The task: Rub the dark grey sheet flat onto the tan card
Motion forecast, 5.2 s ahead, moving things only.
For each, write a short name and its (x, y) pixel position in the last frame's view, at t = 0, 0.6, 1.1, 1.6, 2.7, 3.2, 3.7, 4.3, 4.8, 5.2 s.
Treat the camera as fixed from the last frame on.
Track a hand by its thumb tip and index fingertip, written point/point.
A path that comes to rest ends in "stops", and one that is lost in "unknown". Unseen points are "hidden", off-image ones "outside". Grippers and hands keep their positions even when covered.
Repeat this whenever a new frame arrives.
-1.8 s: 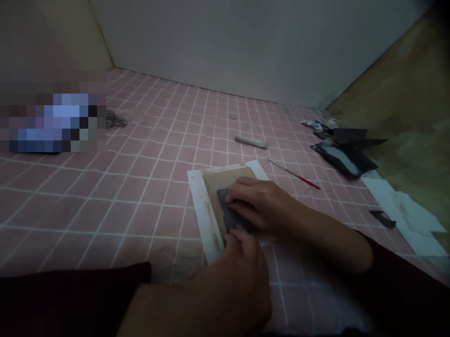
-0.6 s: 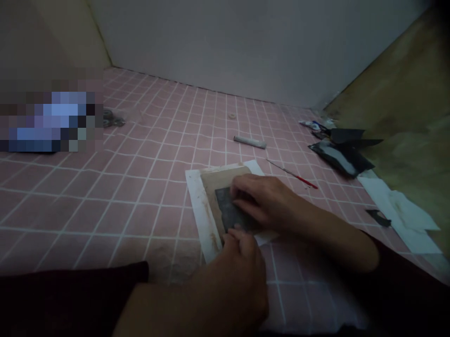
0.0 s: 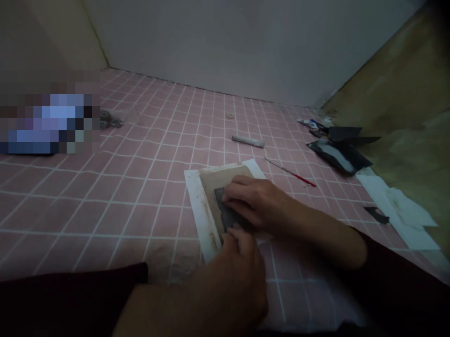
left hand: (257, 285)/(249, 257) (258, 283)/(250, 256) (258, 285)/(252, 255) (258, 282)/(252, 255) (258, 284)/(253, 254) (258, 282)/(251, 253) (253, 257)/(255, 241) (253, 261)/(253, 246) (259, 277)/(253, 249) (259, 285)/(251, 254)
right hand: (229, 203)/(228, 210) (228, 204)/(225, 210) (232, 204)/(229, 211) (227, 199)/(225, 207) (245, 207)/(245, 211) (241, 210)/(242, 218) unknown

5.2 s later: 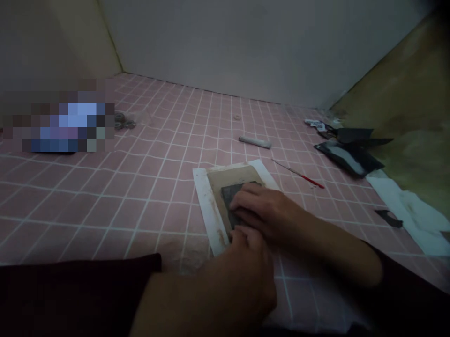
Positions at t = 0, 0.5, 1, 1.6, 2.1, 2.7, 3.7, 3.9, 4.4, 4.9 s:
left hand: (266, 283)/(258, 253) (267, 274)/(261, 246) (266, 271)/(263, 243) (263, 269)/(260, 243) (268, 288)/(261, 250) (264, 288)/(262, 253) (265, 295)/(263, 258) (266, 293)/(263, 257) (265, 292)/(263, 259) (265, 288)/(263, 258)
right hand: (249, 210)/(247, 216) (252, 208)/(253, 213) (257, 208)/(254, 212) (259, 209)/(260, 216) (258, 219)/(260, 227) (265, 220)/(266, 228) (259, 220)/(261, 227) (253, 229)/(255, 237) (259, 219)/(259, 227) (254, 227)/(255, 233)

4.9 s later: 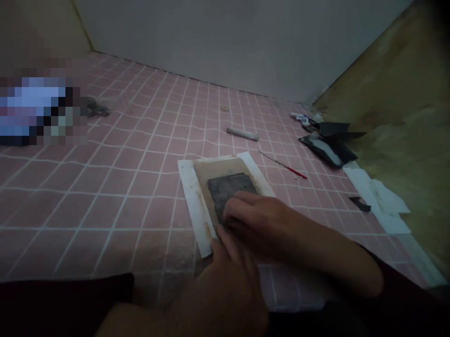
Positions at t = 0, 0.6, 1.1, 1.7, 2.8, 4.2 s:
right hand: (241, 218)/(242, 224) (252, 209)/(240, 214) (237, 218)/(236, 224) (243, 209)/(243, 215) (241, 205)/(238, 211) (239, 206)/(237, 212)

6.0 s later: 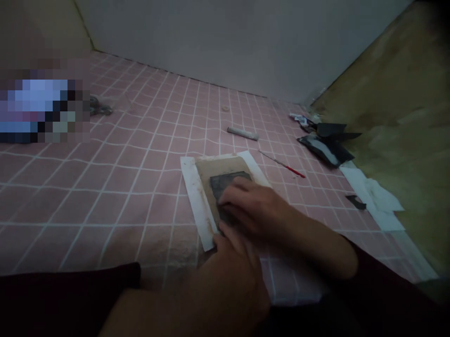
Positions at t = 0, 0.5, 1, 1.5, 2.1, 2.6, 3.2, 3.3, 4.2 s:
right hand: (238, 205)/(235, 211) (241, 203)/(241, 209) (238, 198)/(235, 202) (235, 204)/(230, 209) (237, 200)/(234, 205) (236, 197)/(235, 204) (233, 197)/(230, 202) (236, 197)/(234, 204) (254, 201)/(256, 207)

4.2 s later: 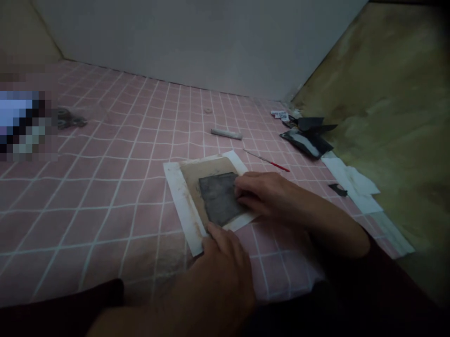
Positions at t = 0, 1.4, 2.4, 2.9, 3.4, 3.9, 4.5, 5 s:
left hand: (239, 278)/(240, 242) (237, 251)/(238, 228) (240, 253)/(237, 232) (240, 254)/(235, 238) (243, 255)/(236, 235) (241, 258)/(235, 237) stops
right hand: (240, 200)/(242, 206) (258, 179)/(253, 178) (245, 200)/(242, 201) (241, 203)/(239, 206) (246, 202)/(245, 207) (249, 205)/(245, 209) (248, 206)/(245, 212) (245, 200)/(243, 206)

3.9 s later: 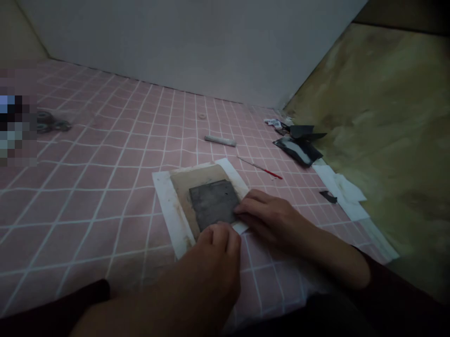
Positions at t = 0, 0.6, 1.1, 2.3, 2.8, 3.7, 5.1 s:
right hand: (243, 215)/(239, 220) (241, 216)/(238, 222) (239, 210)/(237, 216) (234, 211)/(234, 218) (236, 208)/(231, 213) (234, 209)/(232, 214) (230, 203)/(226, 209)

